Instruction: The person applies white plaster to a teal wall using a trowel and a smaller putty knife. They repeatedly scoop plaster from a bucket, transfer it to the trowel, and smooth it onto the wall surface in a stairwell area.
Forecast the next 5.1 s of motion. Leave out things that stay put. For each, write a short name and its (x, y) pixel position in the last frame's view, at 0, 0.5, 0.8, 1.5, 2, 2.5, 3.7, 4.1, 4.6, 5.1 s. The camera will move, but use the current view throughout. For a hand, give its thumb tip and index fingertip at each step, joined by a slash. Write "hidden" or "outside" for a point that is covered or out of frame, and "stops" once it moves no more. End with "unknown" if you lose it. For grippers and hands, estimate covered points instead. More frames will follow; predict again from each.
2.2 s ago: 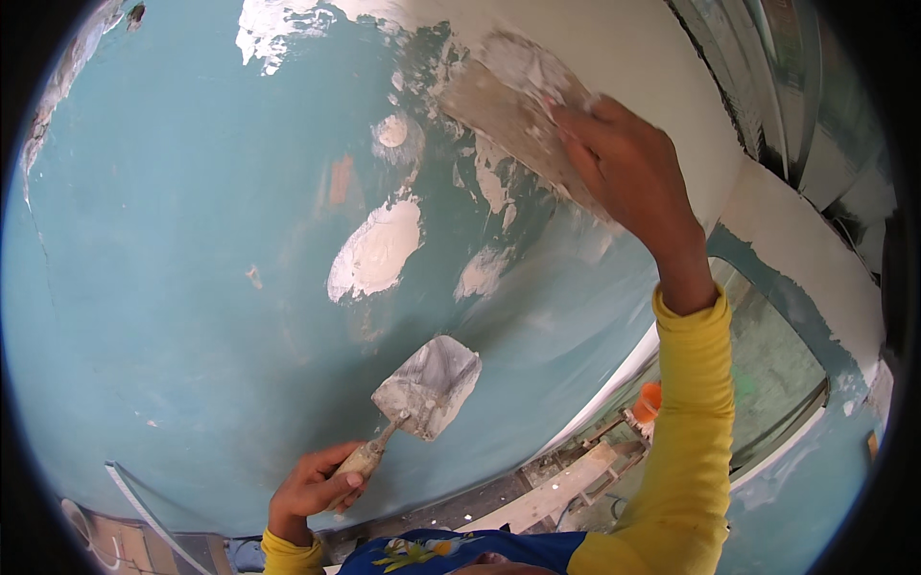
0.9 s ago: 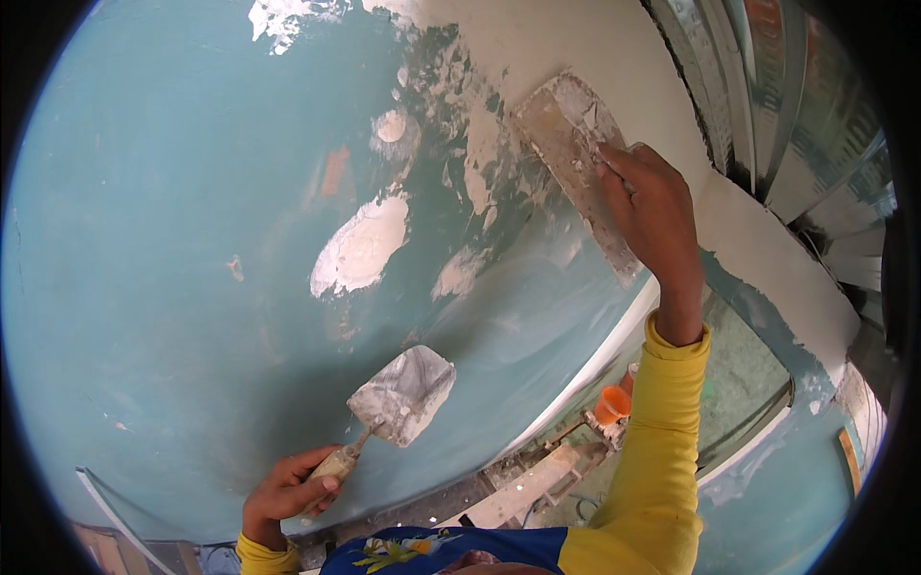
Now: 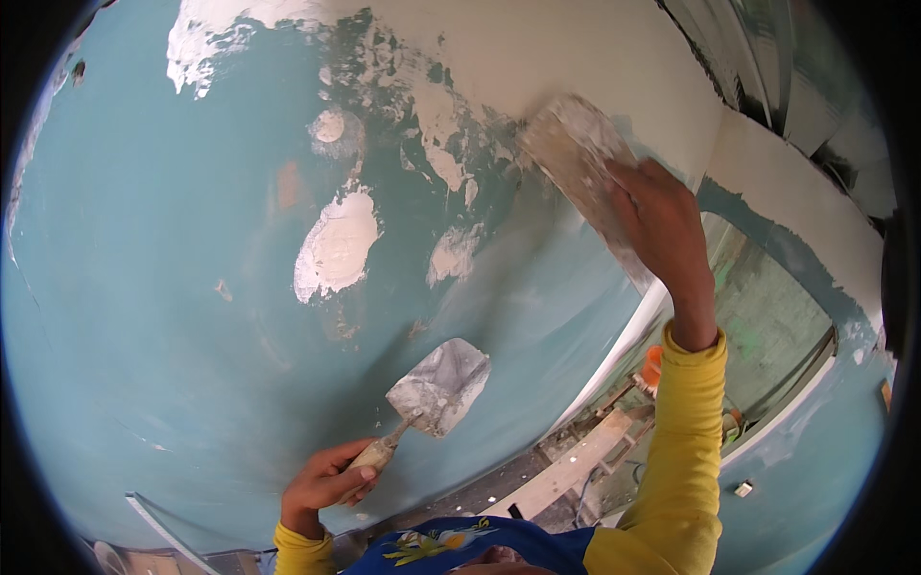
large rectangular plastering trowel: (593, 180) (509, 138) (613, 269) (509, 438) (624, 403) (662, 424) (665, 373) (656, 356) (677, 361) (679, 361)
small wooden-handled trowel: (423, 404) (422, 407) (428, 408) (480, 420) (558, 413) (604, 401) (638, 315) (645, 320) (649, 292) (659, 328)
left hand: (371, 472)/(385, 447) (376, 474)/(389, 451) (377, 467)/(392, 449) (425, 439)/(448, 451) (519, 422)/(528, 438) (572, 399)/(580, 420) (623, 338)/(620, 330) (623, 333)/(630, 318) (631, 293)/(633, 316) (639, 314)/(631, 341)
right hand: (619, 190)/(614, 170) (561, 145)/(552, 121) (627, 277)/(623, 269) (510, 434)/(507, 428) (627, 399)/(624, 394) (668, 423)/(669, 417) (680, 366)/(672, 363) (660, 353)/(651, 345) (679, 357)/(672, 348) (683, 356)/(677, 349)

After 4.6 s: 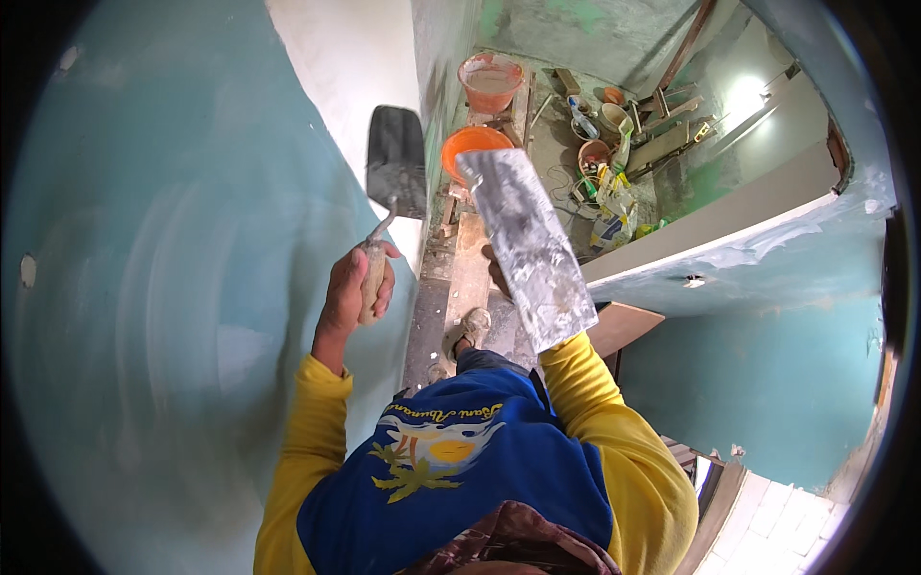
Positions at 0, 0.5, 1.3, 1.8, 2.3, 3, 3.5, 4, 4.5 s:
large rectangular plastering trowel: (528, 247) (534, 249) (578, 203) (572, 195) (567, 210) (565, 224) (554, 241) (583, 206) (536, 260)
small wooden-handled trowel: (391, 190) (459, 248) (449, 257) (481, 253) (498, 226) (493, 183) (491, 208) (478, 217) (478, 200)
left hand: (352, 250)/(393, 259) (398, 278)/(422, 313) (423, 289)/(457, 298) (449, 285)/(485, 301) (430, 269)/(478, 293) (460, 239)/(477, 231) (470, 258)/(464, 228) (437, 255)/(472, 263) (431, 226)/(468, 236)
right hand: (530, 239)/(507, 223) (537, 239)/(518, 220) (574, 210)/(600, 186) (568, 205)/(572, 197) (573, 208)/(567, 209) (579, 211)/(568, 217) (558, 248)/(541, 237) (584, 207)/(583, 198) (537, 261)/(552, 264)

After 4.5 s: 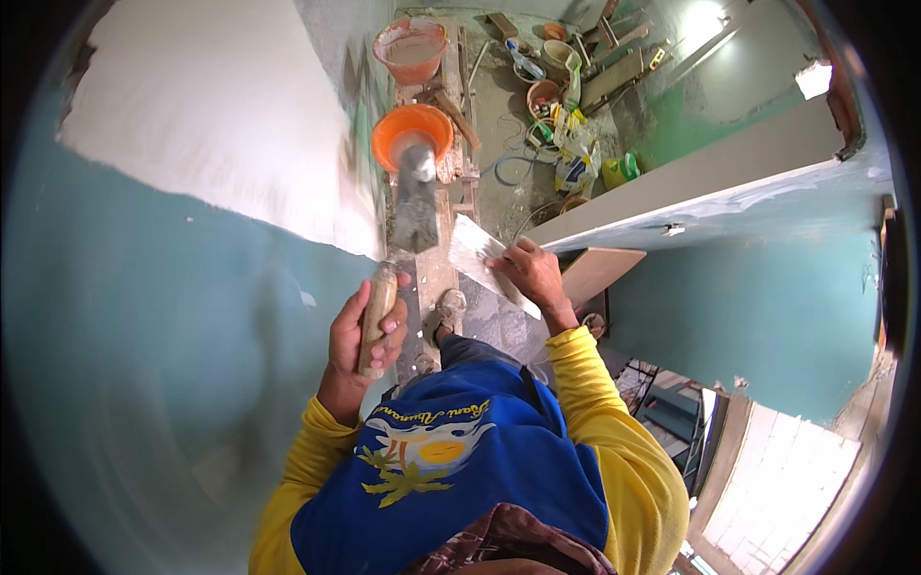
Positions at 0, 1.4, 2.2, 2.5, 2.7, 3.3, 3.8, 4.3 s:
large rectangular plastering trowel: (494, 264) (485, 122) (430, 36) (420, 41) stops
small wooden-handled trowel: (407, 230) (401, 53) (412, 49) stops
bright orange bucket: (412, 139) (412, 139) (412, 139) (412, 139) (412, 139) (412, 139) (401, 138) (452, 160)
left hand: (360, 282)/(404, 280) (399, 66)/(399, 71) (370, 166)/(367, 169) (396, 223)/(394, 225) (417, 264)/(419, 259) (394, 224)/(394, 225) (369, 154)/(370, 151) (419, 108)/(413, 117)
right hand: (494, 265)/(512, 263) (489, 125)/(501, 120) (430, 45)/(430, 31) (450, 74)/(463, 65) (476, 172)/(487, 167) (531, 402)/(530, 407) (515, 369)/(520, 376) (502, 271)/(509, 270)

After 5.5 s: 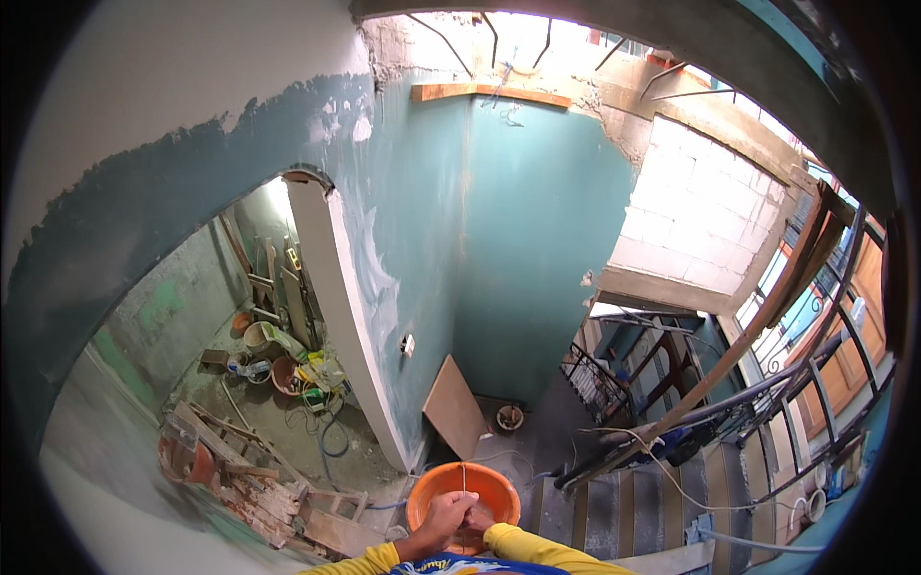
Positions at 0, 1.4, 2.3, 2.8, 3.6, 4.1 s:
bright orange bucket: (462, 506) (436, 494) (353, 499) (310, 512) (329, 494) (342, 461)
yellow-green sponge: hidden (429, 493) (442, 63) outside outside hidden
left hand: (471, 498)/(475, 505) (427, 475)/(426, 481) (349, 489)/(349, 493) (321, 500)/(322, 504) (329, 487)/(330, 493) (343, 448)/(349, 452)
right hand: (449, 522)/(445, 517) (423, 494)/(426, 491) (448, 93)/(449, 62) (405, 4)/outside (506, 28)/(491, 9) (373, 487)/(372, 477)

